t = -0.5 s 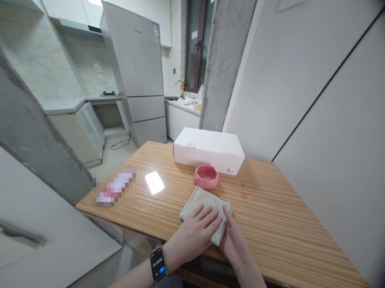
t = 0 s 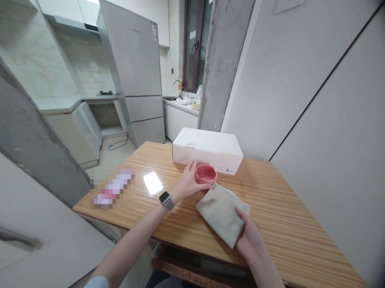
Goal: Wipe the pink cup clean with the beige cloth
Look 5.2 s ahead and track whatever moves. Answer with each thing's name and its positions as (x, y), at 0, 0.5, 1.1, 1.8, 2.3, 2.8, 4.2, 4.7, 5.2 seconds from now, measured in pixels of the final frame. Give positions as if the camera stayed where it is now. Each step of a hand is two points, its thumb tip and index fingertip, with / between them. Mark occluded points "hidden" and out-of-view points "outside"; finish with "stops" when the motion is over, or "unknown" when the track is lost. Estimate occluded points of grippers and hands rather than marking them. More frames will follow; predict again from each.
pink cup: (206, 175) (207, 174) (210, 183) (200, 183) (203, 178) (199, 187) (205, 178) (200, 185) (202, 183)
beige cloth: (223, 214) (235, 170) (219, 174) (210, 181) (216, 178) (211, 185) (217, 180) (211, 188) (213, 183)
left hand: (211, 187)/(200, 161) (212, 185)/(206, 164) (203, 165)/(213, 168) (202, 167)/(207, 174) (200, 166)/(208, 170) (203, 168)/(206, 179) (205, 169)/(210, 168) (202, 167)/(211, 177) unknown
right hand: (233, 208)/(230, 205) (232, 171)/(232, 170) (223, 183)/(216, 174) (206, 192)/(199, 182) (207, 190)/(202, 178) (206, 196)/(198, 185) (211, 190)/(205, 182) (207, 197)/(199, 188) (209, 193)/(203, 185)

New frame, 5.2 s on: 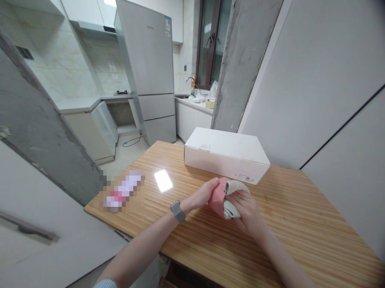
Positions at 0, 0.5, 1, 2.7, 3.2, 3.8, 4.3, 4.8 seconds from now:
right hand: (229, 211)/(221, 199) (233, 209)/(225, 197) (230, 211)/(222, 198) (228, 206)/(222, 192) (227, 213)/(220, 197) (227, 219)/(219, 198) (230, 215)/(222, 199) (226, 218)/(219, 202)

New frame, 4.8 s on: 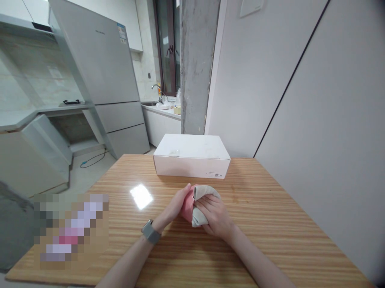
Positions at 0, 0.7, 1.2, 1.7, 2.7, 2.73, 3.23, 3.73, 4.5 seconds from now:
pink cup: (189, 204) (188, 201) (193, 193) (188, 204) (192, 199) (192, 199) (200, 194) (192, 203) (192, 189)
beige cloth: (204, 203) (201, 202) (206, 193) (201, 203) (204, 198) (204, 198) (214, 190) (205, 202) (211, 179)
left hand: (193, 184)/(201, 189) (189, 182)/(201, 187) (193, 185)/(201, 184) (191, 182)/(200, 187) (192, 184)/(200, 187) (193, 185)/(200, 188) (197, 190)/(203, 185) (195, 186)/(201, 188) (185, 179)/(190, 177)
right hand: (198, 219)/(191, 205) (195, 216)/(188, 202) (199, 206)/(193, 195) (195, 219)/(189, 204) (197, 215)/(190, 198) (197, 215)/(190, 198) (206, 204)/(200, 192) (199, 218)/(192, 202) (213, 187)/(208, 179)

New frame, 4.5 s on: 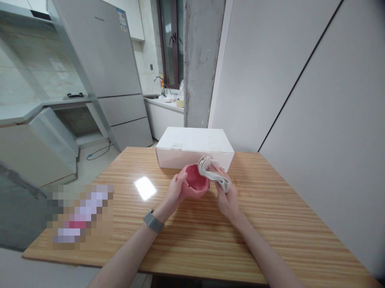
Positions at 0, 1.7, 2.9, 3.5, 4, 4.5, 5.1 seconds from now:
pink cup: (194, 182) (201, 186) (206, 190) (201, 186) (204, 195) (204, 185) (204, 196)
beige cloth: (214, 172) (217, 181) (218, 178) (216, 180) (216, 180) (215, 179) (213, 178)
left hand: (187, 172)/(193, 170) (195, 180)/(201, 181) (196, 181)/(204, 182) (196, 182)/(201, 180) (193, 179)/(201, 184) (196, 181)/(197, 177) (195, 181)/(199, 184)

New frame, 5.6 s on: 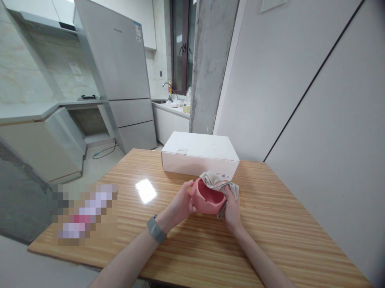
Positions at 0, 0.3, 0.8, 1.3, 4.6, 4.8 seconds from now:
pink cup: (208, 197) (208, 208) (206, 193) (208, 198) (203, 191) (207, 191)
left hand: (196, 182)/(205, 185) (200, 189)/(204, 189) (198, 184)/(198, 182) (203, 190)/(203, 180) (202, 188)/(203, 183) (198, 183)/(204, 184)

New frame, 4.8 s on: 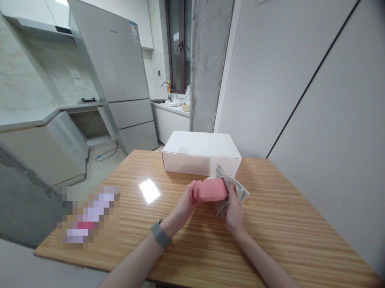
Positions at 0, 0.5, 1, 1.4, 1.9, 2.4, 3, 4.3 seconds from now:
left hand: (200, 182)/(207, 184) (200, 185)/(210, 182) (202, 186)/(204, 178) (206, 192)/(209, 181) (197, 182)/(204, 179) (202, 186)/(210, 181) (203, 187)/(211, 182) (195, 181)/(206, 183)
right hand: (231, 187)/(228, 179) (232, 185)/(225, 179) (233, 184)/(227, 181) (230, 182)/(219, 181) (229, 188)/(229, 183) (233, 185)/(227, 178) (231, 181)/(220, 178) (231, 184)/(224, 180)

